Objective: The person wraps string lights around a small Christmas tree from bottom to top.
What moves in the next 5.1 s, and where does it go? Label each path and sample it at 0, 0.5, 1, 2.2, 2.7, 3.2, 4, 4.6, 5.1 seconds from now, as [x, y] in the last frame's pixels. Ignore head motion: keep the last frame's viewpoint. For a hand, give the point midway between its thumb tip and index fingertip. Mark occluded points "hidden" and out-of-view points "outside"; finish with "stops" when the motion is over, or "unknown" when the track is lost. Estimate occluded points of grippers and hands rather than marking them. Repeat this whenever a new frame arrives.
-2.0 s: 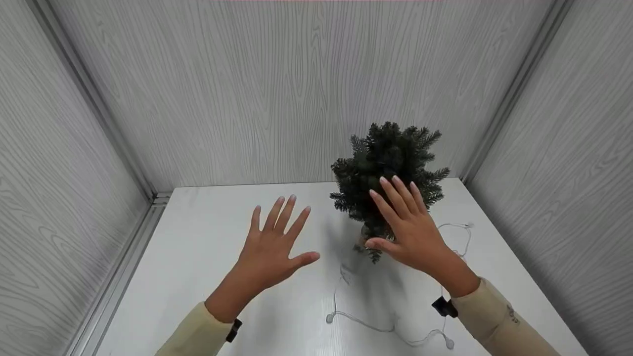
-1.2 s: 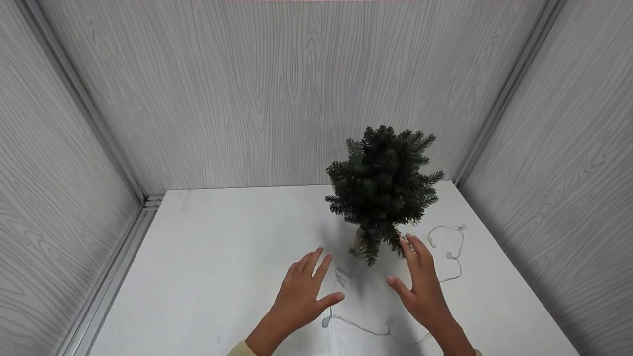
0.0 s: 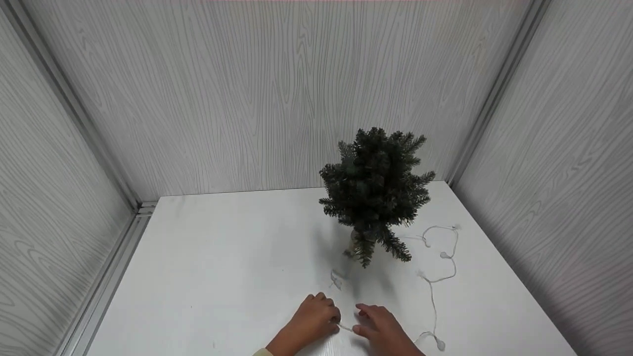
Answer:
white string lights: [431, 284] [430, 285] [431, 287] [418, 303] [434, 290] [439, 282] [431, 272] [435, 272] [437, 272]
left hand: [334, 321] [342, 314] [347, 297] [342, 241] [347, 235] [360, 238] [392, 244] [415, 227] [419, 228]
right hand: [350, 311] [347, 316] [364, 298] [401, 257] [417, 243] [429, 225] [414, 222] [419, 225] [421, 228]

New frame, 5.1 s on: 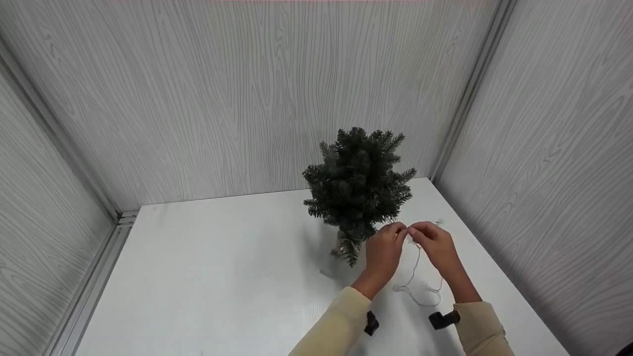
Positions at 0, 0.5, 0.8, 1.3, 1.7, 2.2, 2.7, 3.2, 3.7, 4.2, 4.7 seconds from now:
white string lights: [415, 265] [418, 261] [424, 257] [436, 249] [440, 246] [440, 240] [441, 237] [442, 245] [445, 244] [445, 251] [437, 234]
left hand: [402, 224] [400, 224] [400, 224] [397, 220] [397, 220] [401, 220] [425, 207] [440, 202] [434, 187] [435, 175] [434, 172]
right hand: [404, 224] [419, 229] [425, 234] [443, 246] [460, 253] [463, 236] [445, 209] [439, 204] [442, 211] [440, 222] [449, 182]

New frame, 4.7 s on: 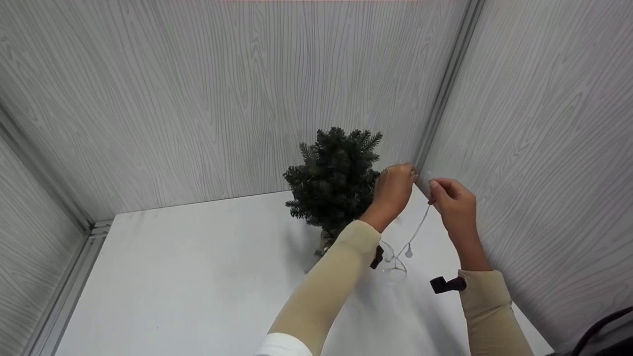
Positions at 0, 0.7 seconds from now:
left hand: [412, 170] [421, 154]

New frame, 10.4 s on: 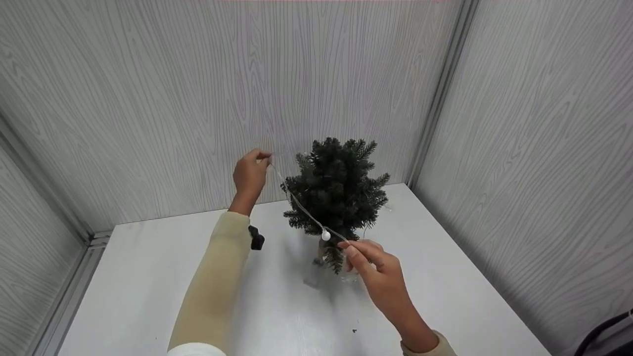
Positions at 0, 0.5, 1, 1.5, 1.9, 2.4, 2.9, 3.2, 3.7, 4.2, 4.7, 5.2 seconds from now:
white string lights: [300, 205] [303, 217] [312, 228] [321, 231] [331, 214] [342, 223] [339, 228] [343, 224] [345, 220] [350, 211] [355, 203] [357, 201]
left hand: [268, 151] [270, 166] [277, 178] [283, 183] [290, 186] [294, 191] [315, 207] [325, 214] [318, 213] [323, 209] [330, 203] [330, 200]
right hand: [339, 244] [351, 251] [374, 257] [390, 259] [422, 252] [442, 248] [435, 247] [439, 244] [455, 223] [457, 194] [457, 165] [444, 141]

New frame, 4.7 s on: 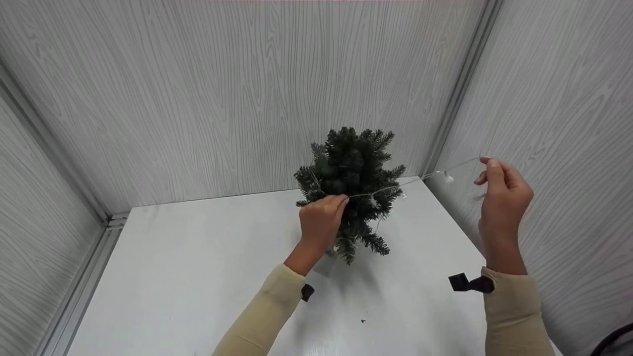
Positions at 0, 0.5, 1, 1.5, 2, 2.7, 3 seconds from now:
white string lights: [371, 194] [373, 192] [373, 200] [373, 190] [376, 189] [384, 191] [404, 193]
left hand: [344, 194] [345, 190] [343, 192] [348, 194] [356, 191] [372, 184] [399, 169]
right hand: [479, 158] [467, 133] [454, 152] [479, 141] [480, 132] [459, 149] [439, 154]

